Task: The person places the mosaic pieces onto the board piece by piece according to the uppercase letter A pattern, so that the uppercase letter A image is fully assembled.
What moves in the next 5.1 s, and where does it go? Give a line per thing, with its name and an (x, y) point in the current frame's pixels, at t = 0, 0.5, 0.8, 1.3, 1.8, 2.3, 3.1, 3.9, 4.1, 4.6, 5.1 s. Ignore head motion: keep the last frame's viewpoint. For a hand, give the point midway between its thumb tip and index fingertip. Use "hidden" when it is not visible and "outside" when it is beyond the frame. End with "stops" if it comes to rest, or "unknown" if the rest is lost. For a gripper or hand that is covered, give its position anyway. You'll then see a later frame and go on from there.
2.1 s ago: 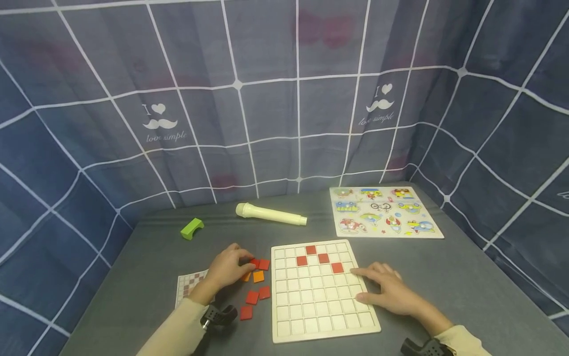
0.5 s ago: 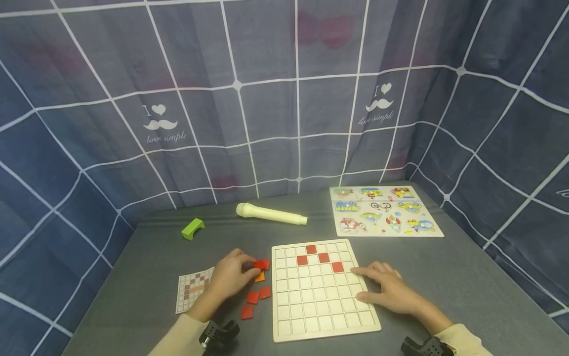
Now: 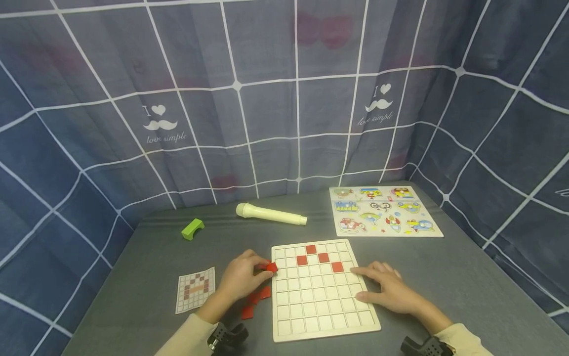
red square mosaic tile: (271, 268) (288, 268) (299, 272) (316, 278) (329, 281) (341, 279) stops
left hand: (268, 272) (285, 274) (295, 278) (313, 284) (327, 286) (337, 284) stops

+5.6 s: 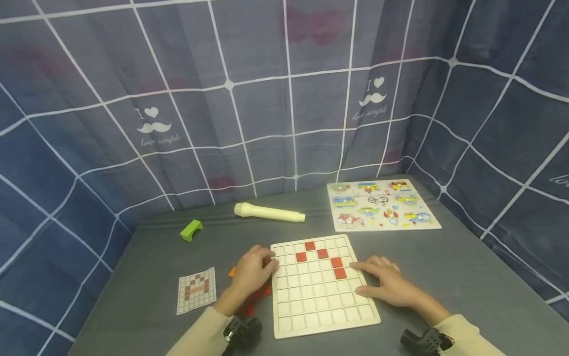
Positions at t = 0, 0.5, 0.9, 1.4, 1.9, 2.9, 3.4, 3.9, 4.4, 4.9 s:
red square mosaic tile: (264, 262) (264, 262) (263, 262) (263, 261) (263, 261) (278, 263) (301, 270) (319, 283) (334, 287) (341, 287)
left hand: (276, 263) (263, 264) (261, 264) (260, 264) (258, 265) (274, 269) (298, 276) (316, 289) (331, 293) (339, 292)

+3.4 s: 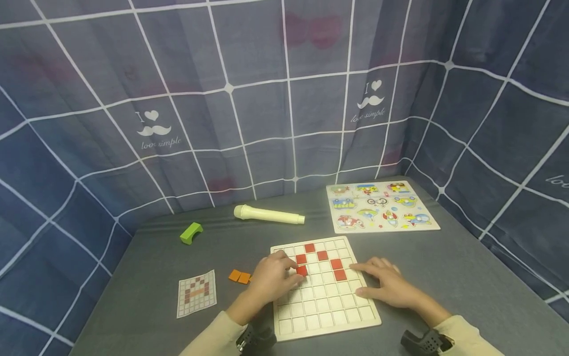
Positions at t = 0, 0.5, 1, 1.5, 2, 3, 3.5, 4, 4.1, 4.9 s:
red square mosaic tile: (301, 271) (320, 285) (335, 288) (341, 288) stops
left hand: (298, 277) (317, 290) (332, 294) (339, 293) (341, 292) (340, 293) (340, 293) (299, 287) (279, 289) (263, 295)

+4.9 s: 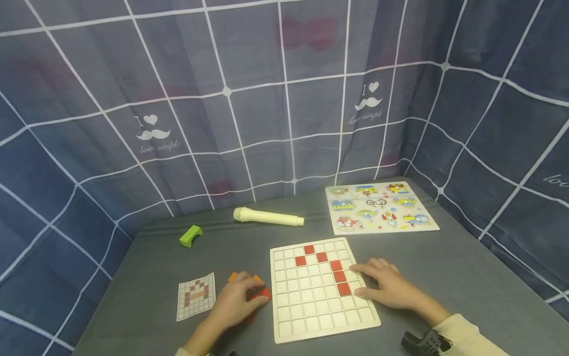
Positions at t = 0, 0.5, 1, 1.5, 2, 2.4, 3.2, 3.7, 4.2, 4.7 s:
red square mosaic tile: (265, 294) (264, 293) (264, 292) (263, 291) (263, 287) (268, 277) (284, 267) (289, 266) stops
left hand: (263, 297) (262, 299) (260, 299) (259, 299) (258, 293) (265, 282) (281, 272) (287, 270) stops

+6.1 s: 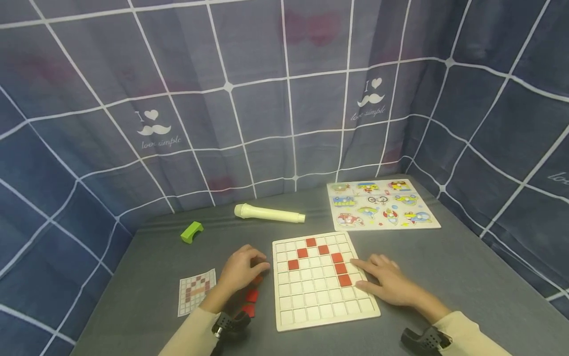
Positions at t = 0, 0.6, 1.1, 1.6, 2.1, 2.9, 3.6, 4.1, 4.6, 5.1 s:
red square mosaic tile: (252, 295) (252, 295) (252, 295) (253, 295) (252, 296) (250, 293) (263, 288) (285, 285) (292, 279) (294, 278)
left hand: (264, 267) (238, 289) (233, 289) (247, 299) (248, 299) (246, 299) (259, 294) (280, 289) (288, 283) (290, 281)

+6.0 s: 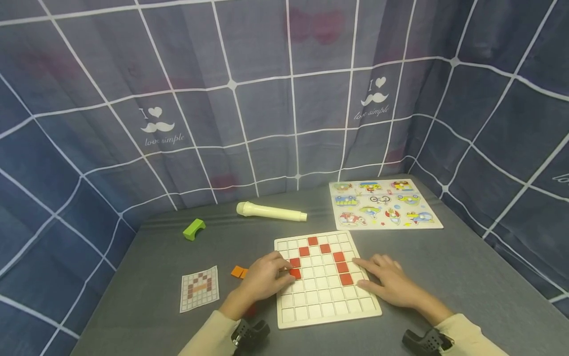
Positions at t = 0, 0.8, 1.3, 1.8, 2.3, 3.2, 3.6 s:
left hand: (291, 277) (291, 277) (293, 277) (292, 278) (287, 278) (246, 314) (246, 313)

